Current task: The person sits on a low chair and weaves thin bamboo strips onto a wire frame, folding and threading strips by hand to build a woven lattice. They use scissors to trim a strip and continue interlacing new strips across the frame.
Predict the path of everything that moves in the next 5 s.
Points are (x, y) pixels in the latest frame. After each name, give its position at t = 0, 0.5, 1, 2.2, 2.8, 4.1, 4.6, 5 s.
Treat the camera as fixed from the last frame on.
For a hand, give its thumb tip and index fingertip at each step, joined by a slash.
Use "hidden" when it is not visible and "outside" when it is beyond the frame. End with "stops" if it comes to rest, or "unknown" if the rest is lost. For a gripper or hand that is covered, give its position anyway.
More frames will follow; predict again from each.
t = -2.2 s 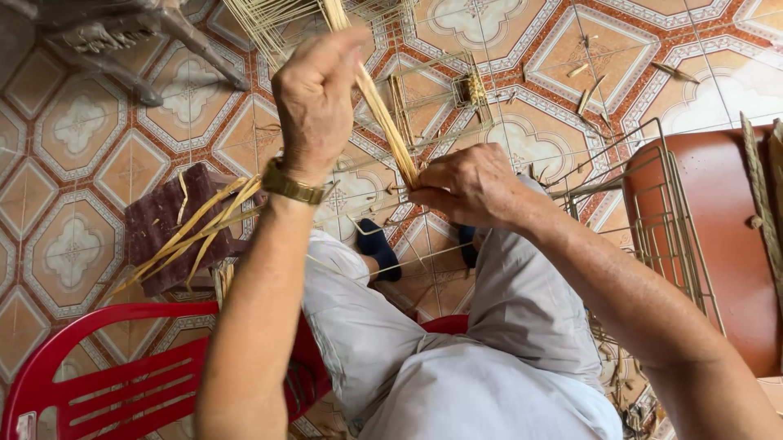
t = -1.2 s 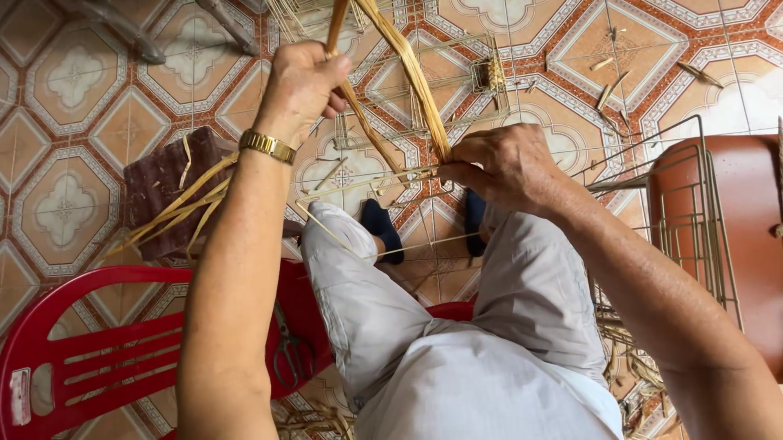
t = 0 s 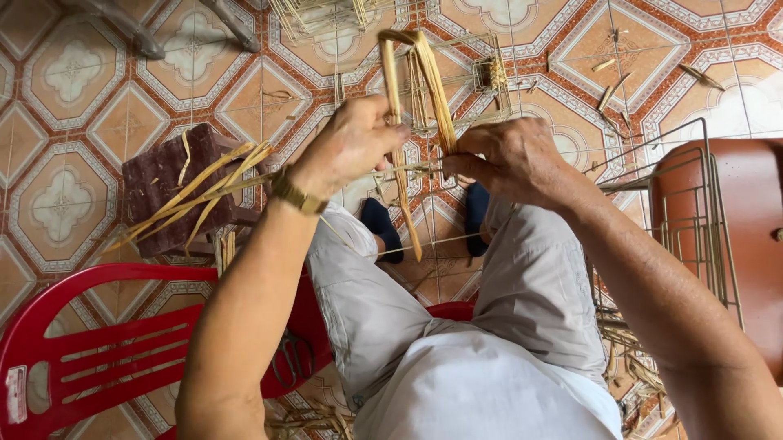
long flat bamboo strip: (404, 37) (414, 45) (453, 292) (467, 272) (443, 250) (364, 94) (354, 47) (354, 93)
left hand: (406, 133)/(404, 121) (389, 191)/(380, 170) (455, 367)/(451, 350) (353, 133)/(351, 124) (447, 203)/(441, 196) outside (322, 14)/outside unknown
right hand: (448, 167)/(455, 158) (448, 153)/(451, 150) (448, 134)/(444, 135) (449, 170)/(463, 168) (448, 187)/(466, 174) (448, 187)/(450, 164) (446, 181)/(445, 165) (441, 180)/(440, 163)

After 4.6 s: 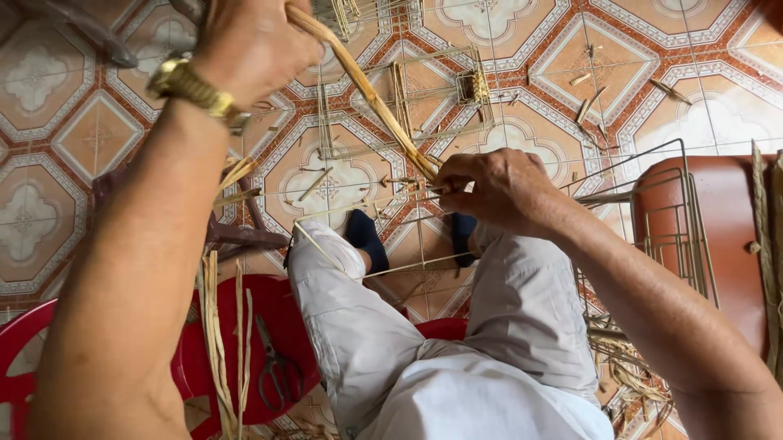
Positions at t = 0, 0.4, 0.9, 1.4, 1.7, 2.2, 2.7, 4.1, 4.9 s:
long flat bamboo strip: (349, 67) (349, 113) (349, 164) (394, 207) (401, 208) (473, 73) (402, 91) (416, 74) (409, 69)
right hand: (445, 201)/(443, 184) (439, 200)/(438, 182) (440, 197)/(443, 184) (458, 202)/(439, 188) (434, 175)/(428, 184) (431, 170)/(427, 176) (429, 167)/(428, 183) (422, 188)/(432, 188) (439, 191)/(431, 179)

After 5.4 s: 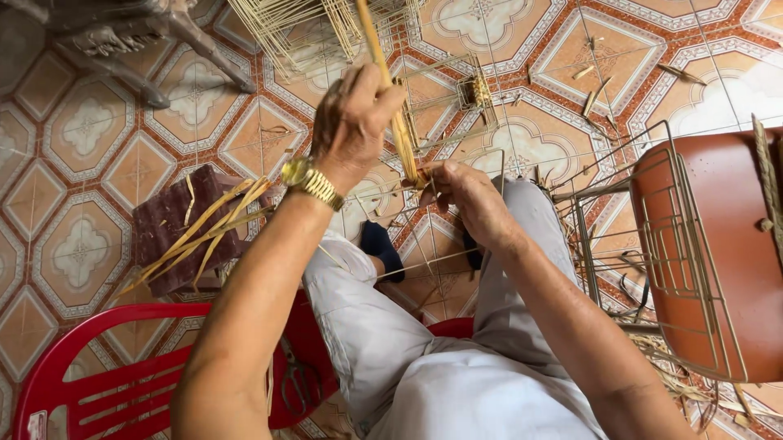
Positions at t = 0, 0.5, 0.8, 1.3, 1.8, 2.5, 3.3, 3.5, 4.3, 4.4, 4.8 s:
long flat bamboo strip: (382, 67) (328, 61) (345, 65) (362, 113) (397, 127) (457, 298) (429, 291) (427, 290) (422, 284) (423, 282) (385, 216)
left hand: (387, 89)/(390, 93) (284, 48)/(288, 55) (349, 91)/(347, 101) (378, 184)/(373, 142) (408, 192)/(399, 182) (427, 260)/(408, 237) (423, 227)/(427, 229) (424, 225)/(429, 232) (400, 216)/(406, 207) (400, 218)/(399, 210) (379, 151)/(391, 150)
right hand: (452, 167)/(422, 171) (432, 177)/(415, 185) (434, 173)/(415, 180) (435, 173)/(420, 178) (437, 171)/(421, 183) (444, 152)/(410, 159) (442, 153)/(423, 162) (429, 208)/(418, 186) (415, 189)/(433, 192) (411, 190)/(439, 199) (402, 202)/(412, 177)

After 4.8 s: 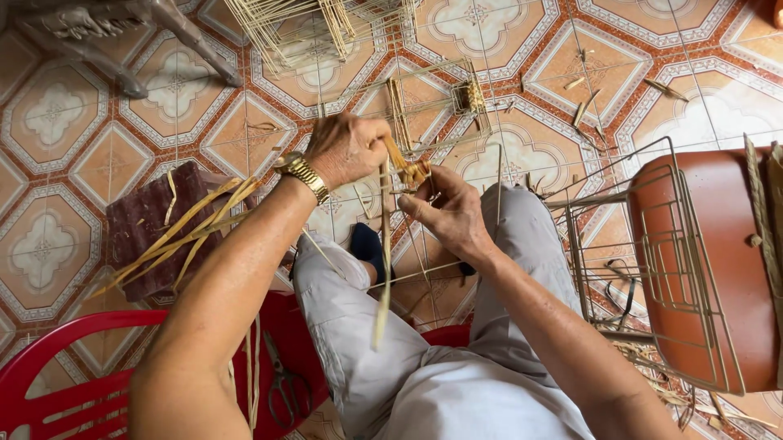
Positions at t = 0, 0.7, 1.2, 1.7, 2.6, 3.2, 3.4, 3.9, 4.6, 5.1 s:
long flat bamboo strip: (385, 214) (370, 135) (348, 89) (325, 74) (346, 94) (348, 115) (351, 120) (381, 177) (447, 229) (281, 93)
left hand: (382, 149)/(392, 148) (368, 133)/(372, 139) (346, 89)/(355, 76) outside (326, 78)/(329, 78) (329, 122)/(342, 135) (333, 136)/(345, 142) (355, 186)/(380, 170) (528, 305)/(530, 270) (404, 170)/(396, 165)
right hand: (404, 201)/(414, 176) (414, 193)/(418, 177) (421, 192)/(417, 179) (408, 196)/(409, 170) (409, 189)/(407, 186) (409, 189)/(407, 183) (410, 187)/(407, 183) (410, 189)/(408, 177) (424, 152)/(404, 180) (442, 154)/(408, 166)

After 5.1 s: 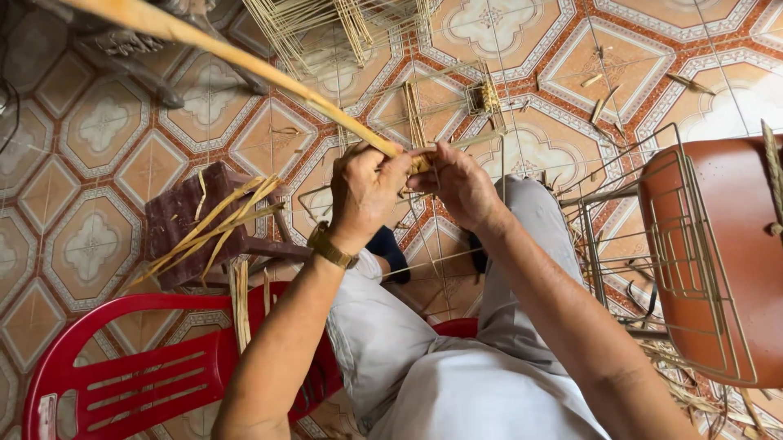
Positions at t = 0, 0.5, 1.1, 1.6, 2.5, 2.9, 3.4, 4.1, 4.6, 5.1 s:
long flat bamboo strip: (288, 83) (351, 61) (349, 68) (354, 68) (359, 62) (344, 73) (360, 51) (379, 124) (342, 124) (346, 150)
left hand: (407, 157)/(399, 152) (402, 132)/(401, 144) (393, 121)/(397, 138) (397, 124)/(403, 137) (381, 95)/(348, 40) (326, 37)/(326, 37) (351, 82)/(347, 85) (382, 154)/(387, 162) (390, 190)/(380, 145) (410, 189)/(391, 162)
right hand: (445, 143)/(413, 155) (431, 172)/(413, 157) (419, 186)/(422, 158) (432, 164)/(432, 155) (404, 159)/(415, 164) (401, 172)/(407, 165) (396, 158)/(411, 165) stops

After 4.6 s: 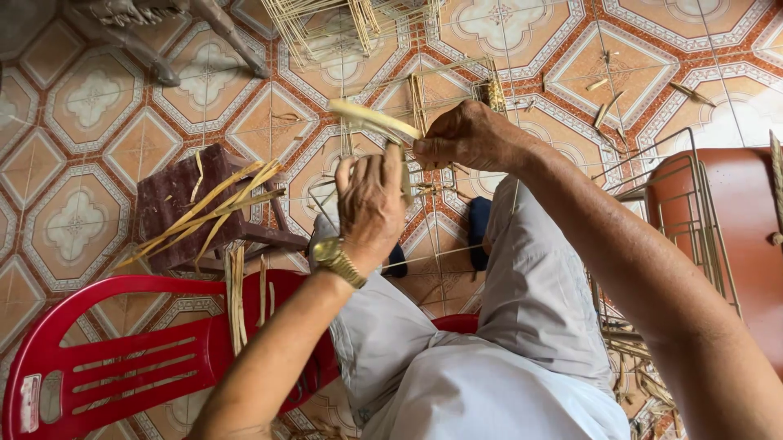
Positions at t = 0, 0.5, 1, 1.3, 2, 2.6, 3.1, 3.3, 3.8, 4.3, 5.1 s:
long flat bamboo strip: (361, 116) (364, 142) (357, 144) (355, 166) (474, 267) (449, 251) (456, 234) (446, 237) (368, 159) (358, 66) (364, 118)
left hand: (404, 185)/(398, 139) (425, 185)/(408, 157) (411, 178)/(396, 161) (402, 199)/(391, 184) (513, 350)/(506, 338) (331, 182)/(322, 167) (422, 217)/(423, 199) (426, 198)/(410, 192) (371, 137)/(371, 141) (349, 55)/(357, 55) (341, 110)/(345, 110)
right hand: (413, 147)/(424, 159) (412, 149)/(424, 160) (409, 160)/(424, 163) (407, 166)/(419, 171) (421, 138)/(428, 138) (420, 180)/(432, 167) (424, 176)/(432, 158) (426, 186)/(430, 160) (426, 176)/(427, 152) (423, 183)/(429, 159) (429, 156)/(421, 159)

